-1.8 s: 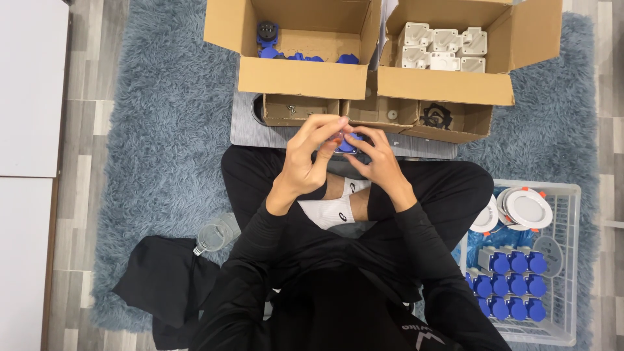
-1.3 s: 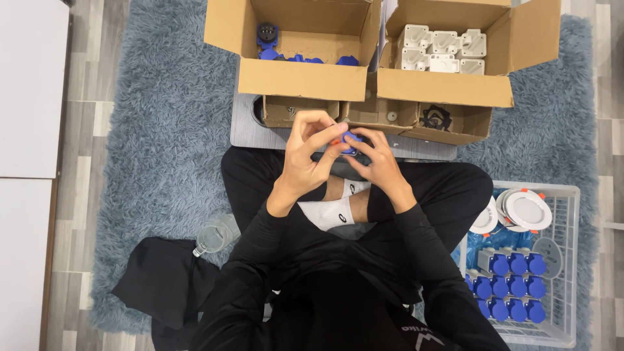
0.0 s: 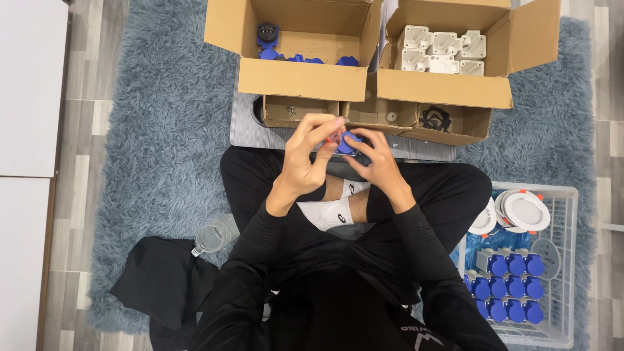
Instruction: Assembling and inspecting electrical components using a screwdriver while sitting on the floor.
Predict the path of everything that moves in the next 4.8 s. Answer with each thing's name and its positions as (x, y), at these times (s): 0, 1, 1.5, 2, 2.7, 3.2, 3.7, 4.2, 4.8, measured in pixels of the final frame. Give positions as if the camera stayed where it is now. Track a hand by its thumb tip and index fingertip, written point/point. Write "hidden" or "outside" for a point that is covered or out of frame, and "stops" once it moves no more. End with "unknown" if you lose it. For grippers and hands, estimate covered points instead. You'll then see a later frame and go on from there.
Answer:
left hand: (336, 142)/(347, 118) (347, 146)/(345, 119) (341, 146)/(345, 121) (331, 141)/(344, 119) (330, 141)/(342, 119) (346, 143)/(343, 121) (333, 141)/(341, 117) (350, 144)/(344, 120) (331, 140)/(344, 116)

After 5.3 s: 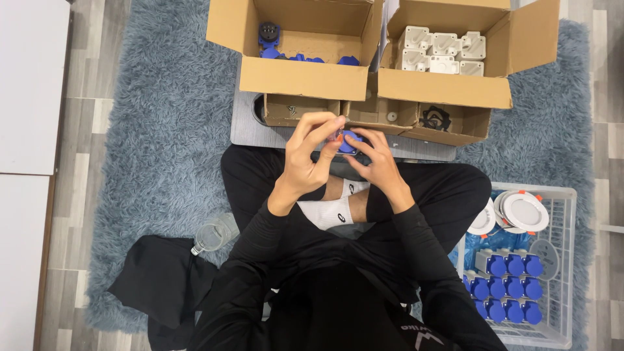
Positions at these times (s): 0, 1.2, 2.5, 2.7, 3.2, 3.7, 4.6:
blue and white industrial socket: (349, 143) (350, 144) (358, 156) (361, 168) (345, 209) stops
screwdriver with clear and red handle: (336, 136) (336, 136) (342, 236) (334, 238) (324, 227) (314, 217) hidden
left hand: (340, 141)/(345, 118) (343, 142)/(345, 117) (352, 247)/(353, 237) (347, 252)/(343, 242) (326, 204)/(334, 187) (337, 225)/(336, 188) (343, 229)/(344, 191)
right hand: (346, 154)/(344, 135) (344, 154)/(345, 136) (353, 171)/(369, 139) (355, 182)/(369, 153) (351, 225)/(346, 202) (348, 222)/(355, 187) (351, 216)/(353, 193)

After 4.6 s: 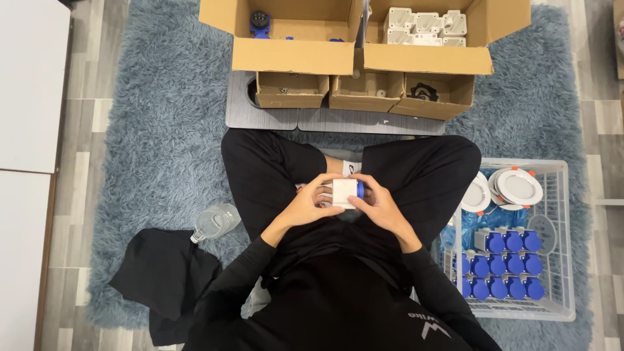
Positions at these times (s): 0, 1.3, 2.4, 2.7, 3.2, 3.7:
left hand: (343, 212)/(342, 176) (342, 201)/(339, 171) (344, 200)/(344, 173) (344, 199)/(342, 171) (344, 202)/(343, 174) (339, 201)/(341, 171)

